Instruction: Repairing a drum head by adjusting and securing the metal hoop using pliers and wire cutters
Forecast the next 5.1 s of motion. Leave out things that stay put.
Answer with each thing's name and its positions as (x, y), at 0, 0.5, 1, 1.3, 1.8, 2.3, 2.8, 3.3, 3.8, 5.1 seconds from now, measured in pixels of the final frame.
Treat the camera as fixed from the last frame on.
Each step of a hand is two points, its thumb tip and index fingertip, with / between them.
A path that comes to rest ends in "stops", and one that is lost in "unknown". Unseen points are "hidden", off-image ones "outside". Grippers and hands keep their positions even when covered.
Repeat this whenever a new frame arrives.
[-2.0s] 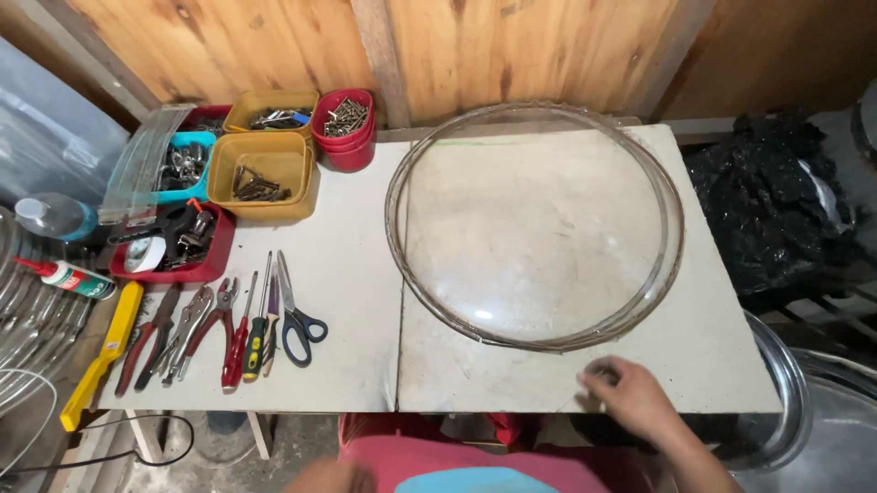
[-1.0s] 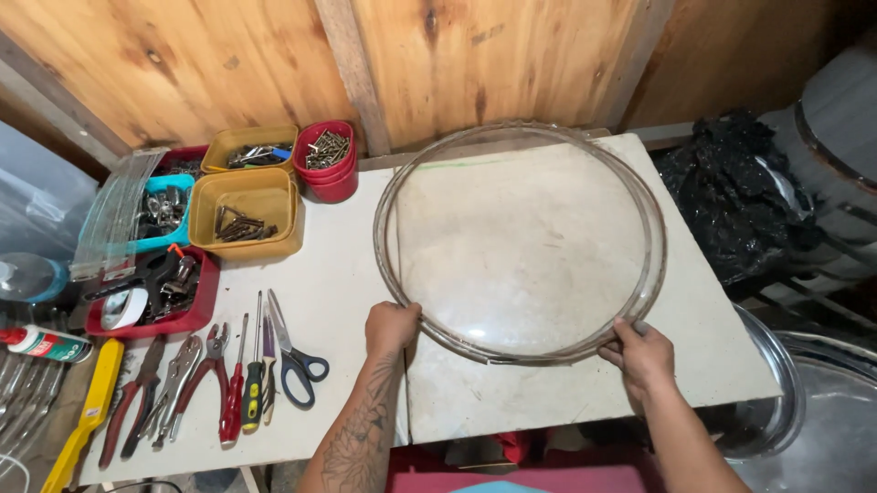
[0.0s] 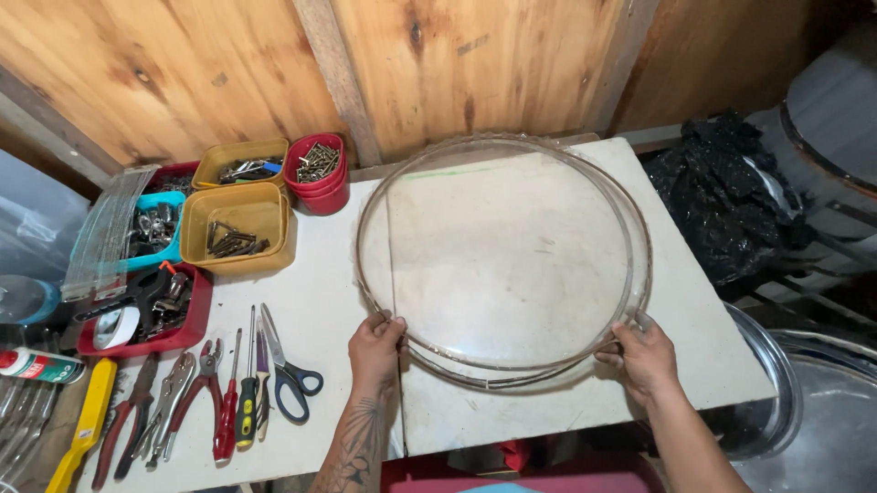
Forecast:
left hand: (402, 320)/(386, 317) (403, 337)/(388, 333) (423, 360)/(398, 348) (451, 389)/(454, 386) (485, 395)/(481, 376) (513, 393)/(510, 388) (504, 367)/(508, 372) (499, 372)/(499, 376) (436, 356)/(425, 349) (453, 346)/(455, 351)
right hand: (616, 324)/(633, 315) (600, 331)/(622, 324) (590, 354)/(620, 333) (517, 390)/(513, 367) (521, 386)/(517, 354) (545, 413)/(541, 409) (530, 381)/(529, 366) (531, 361)/(528, 365) (526, 367)/(523, 360) (528, 364)/(529, 351)

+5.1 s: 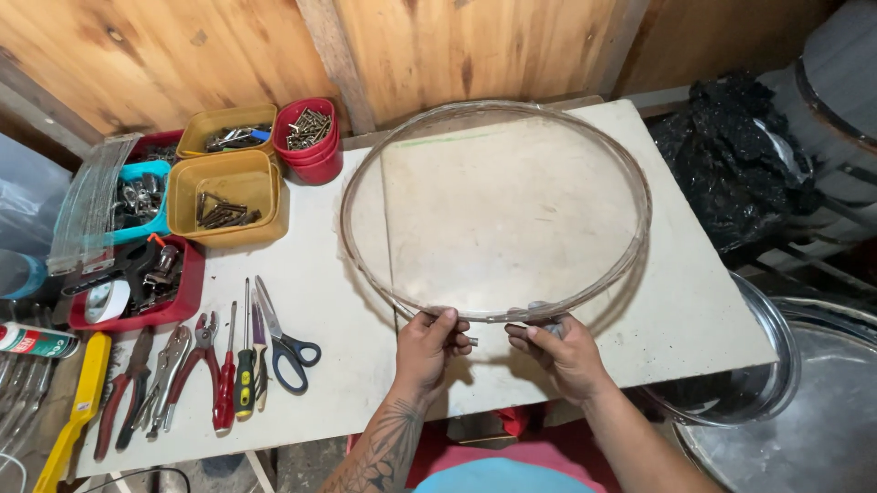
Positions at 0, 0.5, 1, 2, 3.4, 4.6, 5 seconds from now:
clear drum head with metal hoop: (495, 212) (492, 215) (483, 218) (477, 215) (527, 229) (545, 222) (541, 221)
left hand: (452, 311)/(454, 316) (446, 315)/(446, 319) (447, 325)/(448, 330) (420, 313)/(426, 318) (481, 331)/(473, 325) (447, 302)/(440, 299) (430, 295)/(427, 287)
right hand: (528, 329)/(529, 316) (528, 325)/(527, 321) (527, 331)/(528, 329) (543, 324)/(525, 324) (563, 350)/(571, 338) (558, 344)/(574, 355) (557, 344)/(568, 333)

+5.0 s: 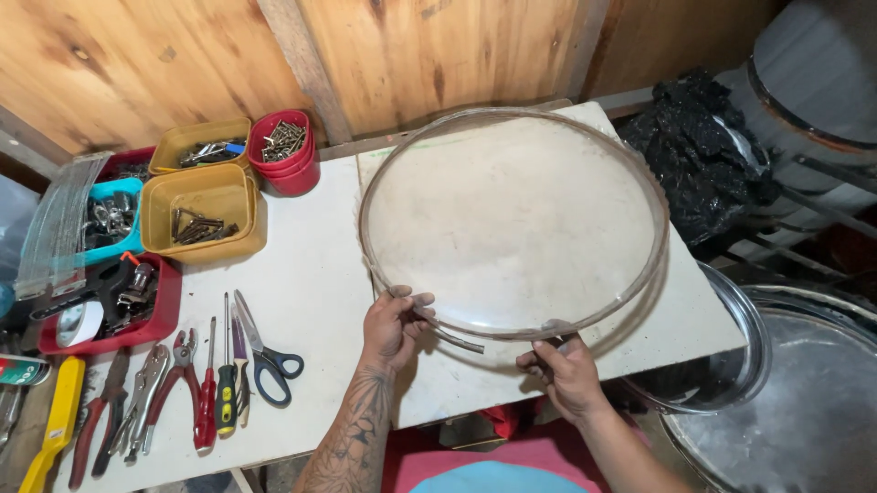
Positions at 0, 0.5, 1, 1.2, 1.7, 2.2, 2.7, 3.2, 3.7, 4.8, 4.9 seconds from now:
clear drum head with metal hoop: (514, 223) (512, 221) (509, 221) (509, 223) (504, 222) (504, 224) (502, 223) (497, 224) (493, 226) (503, 213) (502, 214)
left hand: (409, 301)/(407, 293) (406, 294)/(403, 286) (406, 294)/(403, 288) (406, 297)/(402, 290) (472, 335)/(471, 346) (468, 329)/(467, 339) (476, 335)/(468, 334) (471, 337)/(465, 341) (473, 340)/(466, 344) (158, 425)/(137, 415) (143, 429)/(138, 412)
right hand: (536, 342)/(547, 331) (532, 340)/(544, 328) (535, 339)/(541, 332) (536, 330)/(539, 331) (522, 331)/(521, 336) (520, 332)/(512, 339) (518, 329)/(512, 337) (515, 335)/(510, 338) (514, 335)/(516, 341) (510, 317)/(506, 326) (509, 317)/(506, 325)

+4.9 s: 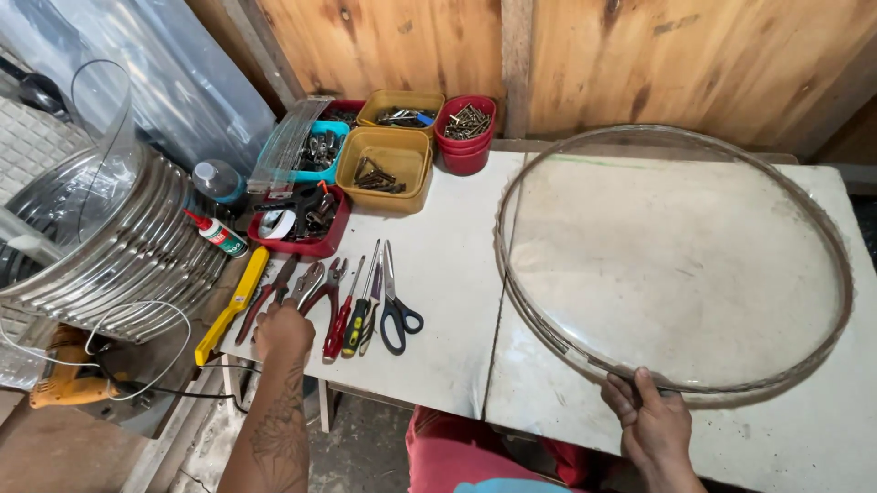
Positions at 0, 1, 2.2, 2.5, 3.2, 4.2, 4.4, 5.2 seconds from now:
silver locking pliers: (304, 292) (309, 286) (272, 279) (335, 283) (454, 313) stops
red-handled slip-joint pliers: (326, 292) (326, 292) (296, 272) (367, 283) (482, 317) stops
left hand: (296, 324)/(295, 310) (305, 302)/(291, 296) (258, 295)/(256, 290) (336, 303)/(320, 290) (444, 292)/(419, 272) (275, 303)/(267, 311) (261, 306)/(251, 303) (269, 314)/(255, 303)

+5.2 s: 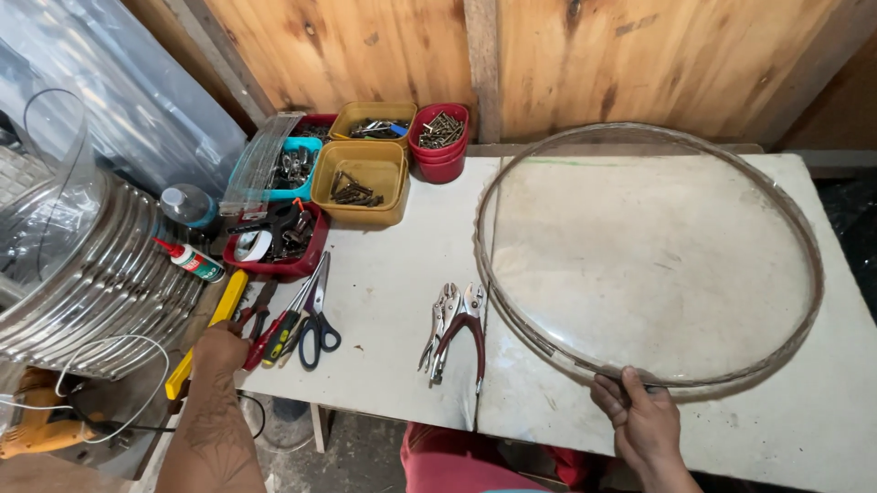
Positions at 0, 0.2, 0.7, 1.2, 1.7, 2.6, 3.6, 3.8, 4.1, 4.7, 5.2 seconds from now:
silver locking pliers: (440, 326) (440, 326) (440, 326) (440, 326) (440, 326) (442, 316) (325, 312) (436, 348) (524, 417) (533, 403) (543, 422)
red and black pliers: (255, 314) (253, 313) (297, 316) (404, 290) stops
red screwdriver: (271, 330) (271, 330) (271, 330) (271, 330) (255, 322) (269, 323) stops
yellow and black screwdriver: (286, 326) (286, 326) (286, 326) (286, 326) (265, 338) (285, 328) stops
black-handled scissors: (318, 319) (318, 319) (318, 319) (318, 319) (311, 293) (367, 314) stops
left hand: (250, 341)/(235, 331) (241, 344)/(239, 328) (291, 341)/(292, 332) (397, 307)/(391, 299) (333, 314)/(316, 302) (456, 341)/(448, 327) (368, 320)/(351, 269) (460, 364)/(468, 324) (529, 401)/(556, 408) (519, 402)/(547, 354) (544, 478)/(565, 430)
right hand: (627, 368)/(622, 373) (626, 368)/(619, 371) (627, 368)/(619, 372) (629, 368)/(620, 371) (629, 367)/(621, 370) (628, 368)/(622, 371) (627, 369)/(627, 375) (627, 369)/(629, 374) (628, 370)/(628, 376) (639, 362)/(640, 366) (604, 366)/(620, 374)

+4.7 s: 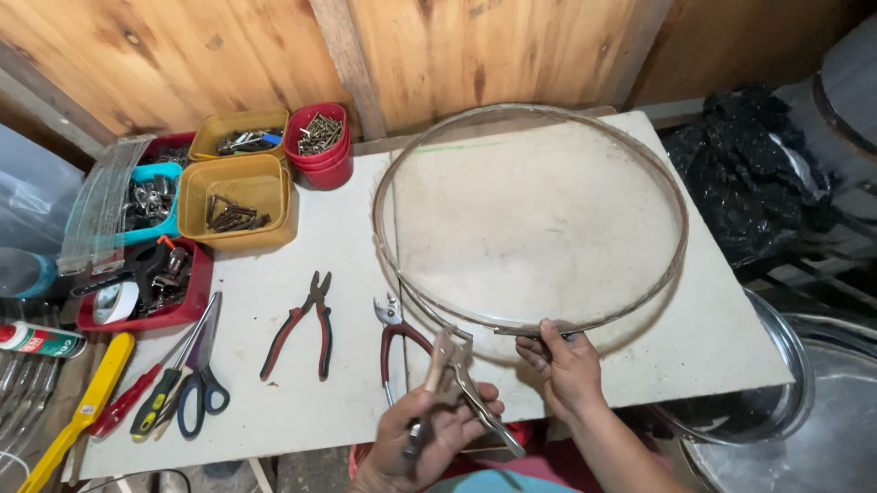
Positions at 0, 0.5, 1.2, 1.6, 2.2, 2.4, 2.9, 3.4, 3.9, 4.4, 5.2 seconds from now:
clear drum head with metal hoop: (530, 219) (533, 216) (532, 216) (530, 217) (529, 218) (530, 218) (531, 216) (533, 218) (534, 222) (511, 226) (510, 227)
silver locking pliers: (452, 390) (470, 404) (473, 400) (479, 398) (481, 396) (492, 393) (507, 376) (498, 386) stops
red-handled slip-joint pliers: (397, 333) (397, 333) (397, 333) (397, 333) (397, 333) (397, 333) (397, 333) (338, 314) (331, 328) stops
left hand: (433, 396)/(456, 340) (477, 459)/(491, 405) (481, 463)/(495, 424) (484, 457)/(497, 421) (490, 452)/(498, 417) (499, 452)/(499, 365) (519, 414)/(495, 363) (371, 338)/(369, 316) (443, 333)/(433, 310) (441, 344)/(435, 351) (483, 356)/(478, 338)
right hand: (544, 323)/(547, 326) (513, 336)/(529, 339) (532, 324)/(537, 331) (537, 323)/(538, 326) (530, 328)/(547, 327) (530, 328)/(543, 328) (531, 322)/(545, 327) (536, 325)/(549, 326) (537, 334)/(550, 336) (518, 339)/(534, 342) (514, 339)/(529, 340)

